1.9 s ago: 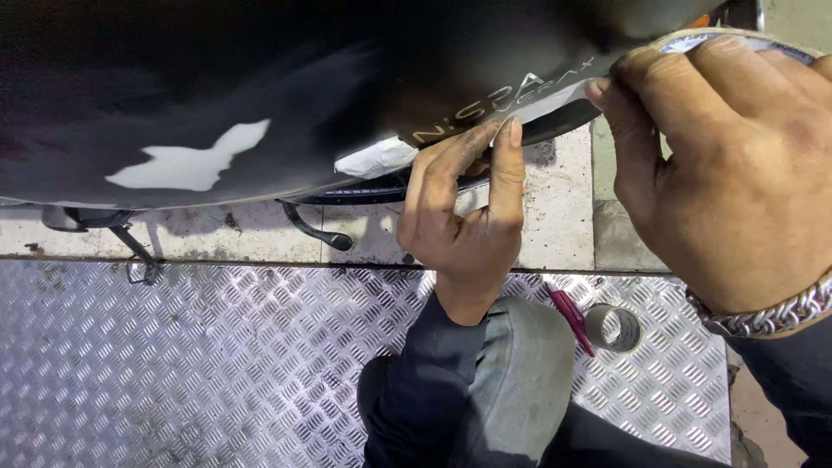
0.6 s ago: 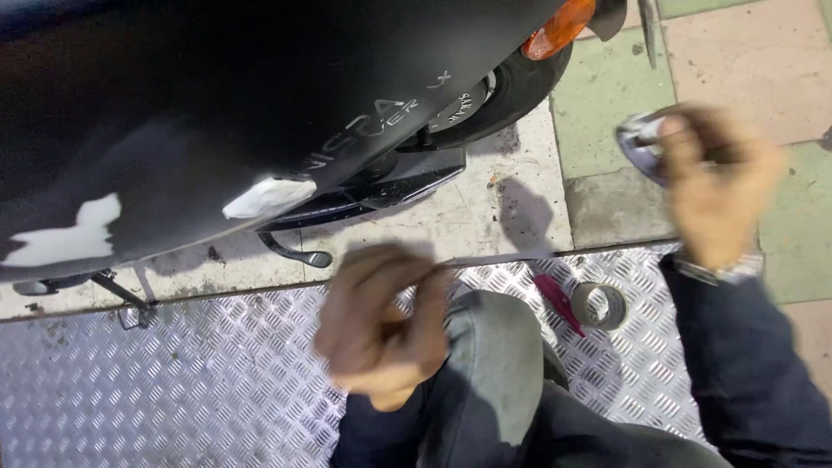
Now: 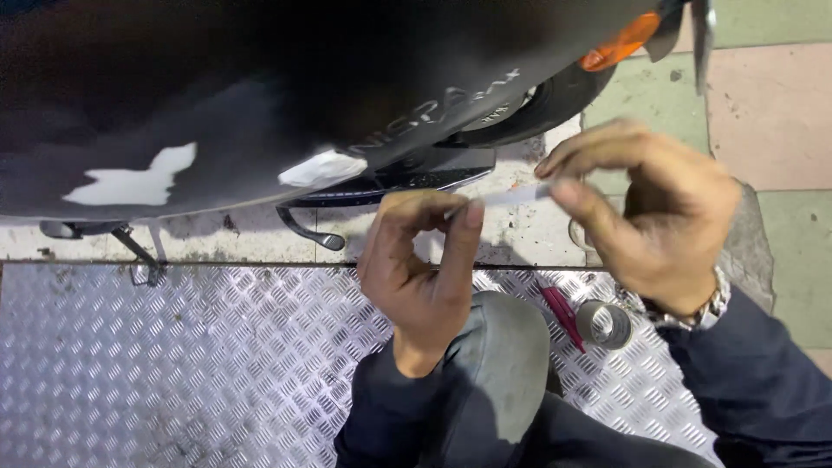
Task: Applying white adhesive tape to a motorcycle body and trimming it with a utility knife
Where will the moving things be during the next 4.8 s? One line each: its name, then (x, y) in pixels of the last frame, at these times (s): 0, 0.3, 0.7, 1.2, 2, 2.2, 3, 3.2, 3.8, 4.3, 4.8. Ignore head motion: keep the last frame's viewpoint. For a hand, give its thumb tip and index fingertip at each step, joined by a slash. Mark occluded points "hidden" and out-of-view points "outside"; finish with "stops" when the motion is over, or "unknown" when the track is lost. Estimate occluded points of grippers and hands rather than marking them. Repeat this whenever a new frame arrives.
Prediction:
long white tape strip: (507, 198) (473, 113) (462, 102) (458, 100) (460, 102) (456, 101) (461, 106) (454, 104) (425, 157) (457, 137) (426, 134)
left hand: (476, 207)/(458, 205) (441, 146)/(408, 148) (433, 138)/(401, 140) (431, 139)/(401, 144) (430, 135)/(403, 144) (428, 135)/(400, 142) (416, 136)/(374, 180) (387, 147)/(355, 183) (358, 218)/(334, 231) (339, 261)/(327, 269) (383, 260)/(375, 242)
right hand: (549, 203)/(568, 162) (512, 81)/(542, 79) (507, 72)/(545, 77) (507, 69)/(553, 69) (503, 72)/(546, 75) (500, 72)/(540, 73) (516, 68)/(573, 63) (527, 50)/(586, 48) (411, 187)/(463, 131) (437, 184)/(483, 129) (379, 237)/(353, 199)

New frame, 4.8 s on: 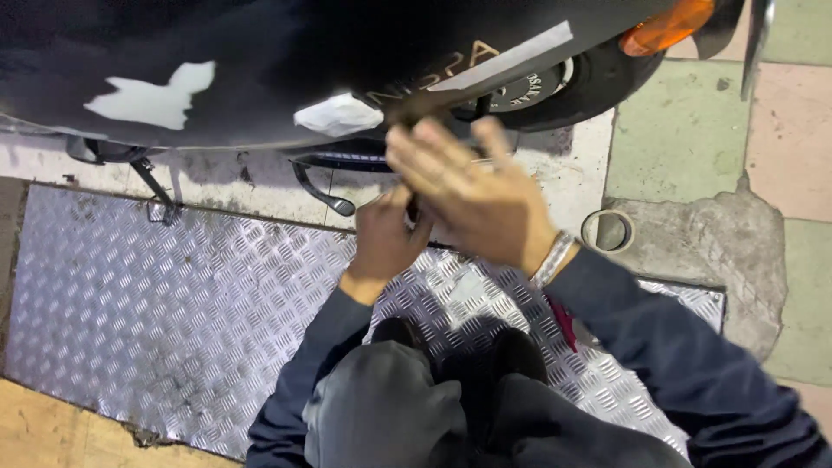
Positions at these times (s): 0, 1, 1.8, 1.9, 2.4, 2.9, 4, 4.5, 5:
narrow white tape roll: (607, 231) (607, 231) (607, 231) (607, 231) (607, 231) (646, 233) (589, 250) (557, 249) (562, 244)
wide gray-brown tape roll: (602, 254) (602, 254) (652, 335) (648, 317) (667, 295) (688, 299) stops
left hand: (427, 210)/(422, 191) (496, 300)/(481, 276) (498, 300)/(495, 288) (499, 298)/(497, 286) (515, 285)/(511, 268) (510, 290)/(509, 276) (446, 228)/(441, 212) (446, 218)/(440, 208) (454, 223)/(445, 213)
right hand: (427, 185)/(409, 139) (540, 305)/(553, 281) (618, 354)/(631, 354) (613, 344)/(625, 343) (636, 320)/(644, 313) (641, 263)/(645, 250) (583, 244)/(624, 278) (577, 273)/(597, 253) (572, 269)/(579, 252)

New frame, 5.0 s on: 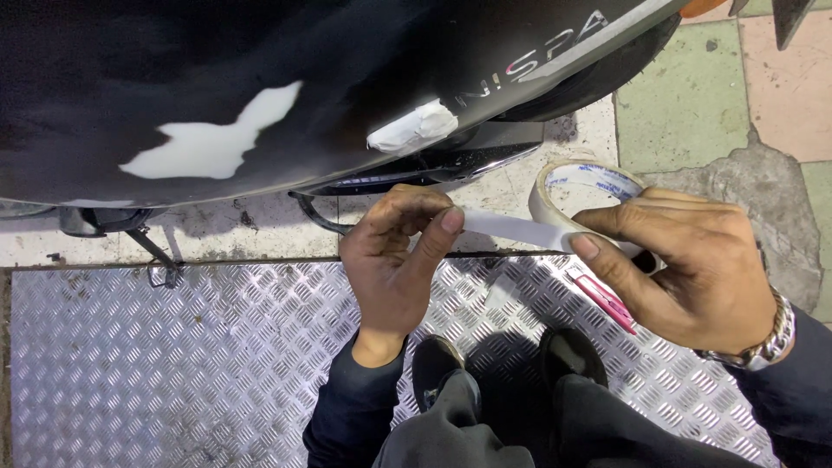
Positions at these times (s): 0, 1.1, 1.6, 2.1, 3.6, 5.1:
narrow white tape roll: (591, 208) (578, 219) (541, 259) (517, 283) stops
long white tape strip: (512, 229) (525, 252) (504, 240) (536, 233) (491, 79) (494, 84)
left hand: (459, 220)/(448, 212) (481, 261)/(470, 253) (465, 263)/(448, 258) (483, 245)/(461, 238) (454, 130)/(421, 120) (443, 128)/(409, 151)
right hand: (578, 247)/(581, 229) (587, 244)/(593, 233) (534, 271)/(541, 272) (593, 225)/(610, 210) (575, 97)/(614, 72) (548, 59)/outside

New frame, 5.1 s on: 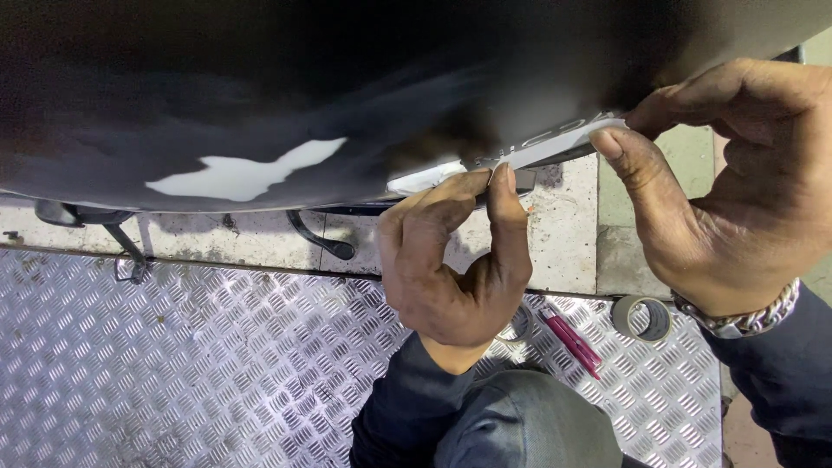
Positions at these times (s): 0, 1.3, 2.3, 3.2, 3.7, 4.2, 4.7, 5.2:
long white tape strip: (559, 143) (557, 144) (555, 146) (549, 148) (535, 150) (521, 150) (529, 146) (507, 145)
left hand: (504, 175)/(474, 192) (499, 170)/(461, 189) (497, 171)/(448, 199) (479, 176)/(399, 196) (561, 161)/(378, 177) (634, 114)/(388, 124) (496, 170)/(350, 172) (580, 141)/(380, 201)
right hand: (602, 126)/(710, 83) (600, 123)/(688, 91) (596, 126)/(686, 89) (603, 115)/(699, 78) (631, 120)/(693, 74) (667, 118)/(736, 93) (526, 209)/(594, 120) (536, 188)/(638, 111)

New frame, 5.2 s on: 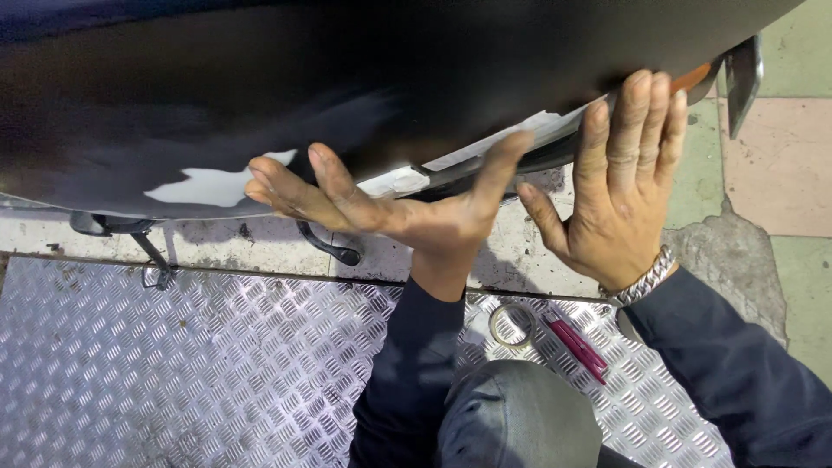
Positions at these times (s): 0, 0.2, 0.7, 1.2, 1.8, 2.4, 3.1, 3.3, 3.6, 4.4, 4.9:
narrow white tape roll: (511, 325) (511, 325) (511, 325) (511, 325) (511, 325) (520, 308) (543, 309) (550, 306) (551, 307) (545, 310) (552, 308)
long white tape strip: (484, 146) (488, 138) (538, 114) stops
left hand: (528, 131)/(338, 173) (568, 114)/(350, 144) (426, 216)/(377, 203) (463, 273)/(465, 261) (488, 299)/(484, 288) (485, 293)/(485, 285) (526, 326)/(528, 306) (526, 322)/(528, 305) (513, 319)/(513, 310) (500, 325)/(501, 322) (526, 321)/(522, 317)
right hand: (514, 185)/(596, 107) (517, 198)/(593, 128) (548, 346)/(561, 319) (624, 342)/(633, 334) (606, 330)/(616, 324) (515, 340)/(520, 328) (520, 346)/(524, 322) (525, 340)/(524, 319) (528, 339)/(525, 320) (527, 340)/(523, 323) (525, 328)/(528, 318)

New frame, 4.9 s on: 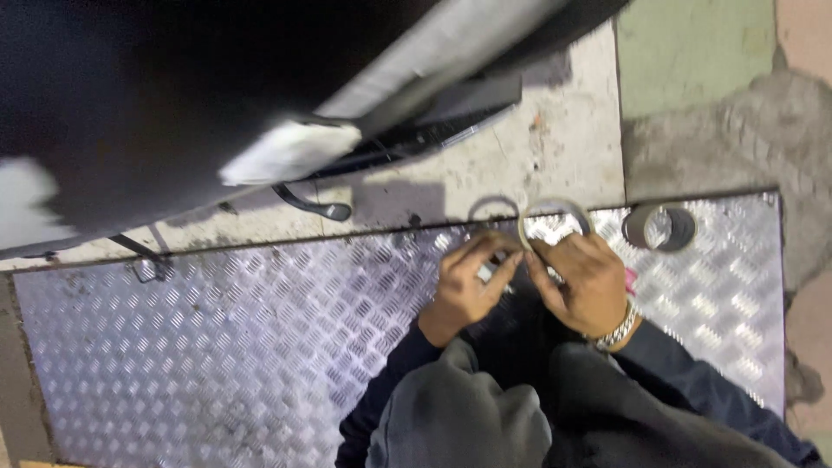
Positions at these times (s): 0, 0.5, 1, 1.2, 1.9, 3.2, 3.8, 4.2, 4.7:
narrow white tape roll: (555, 230) (551, 231) (522, 243) stops
small white tape piece: hidden (504, 228) (447, 190) (437, 192) (460, 178) (442, 24) (437, 18) (444, 16) (448, 7)
left hand: (527, 252)/(521, 249) (485, 229)/(486, 227) (444, 205)/(378, 151) (426, 213)/(360, 164) (417, 216)/(402, 196) (395, 181)/(374, 162) (396, 182)/(382, 165) stops
right hand: (530, 256)/(532, 244) (537, 250)/(537, 237) (476, 243)/(474, 168) (462, 208)/(469, 181) (472, 196)/(481, 175) (435, 21)/(467, 5) (430, 22)/(466, 9) (433, 27)/(472, 6) (436, 18)/(477, 7)

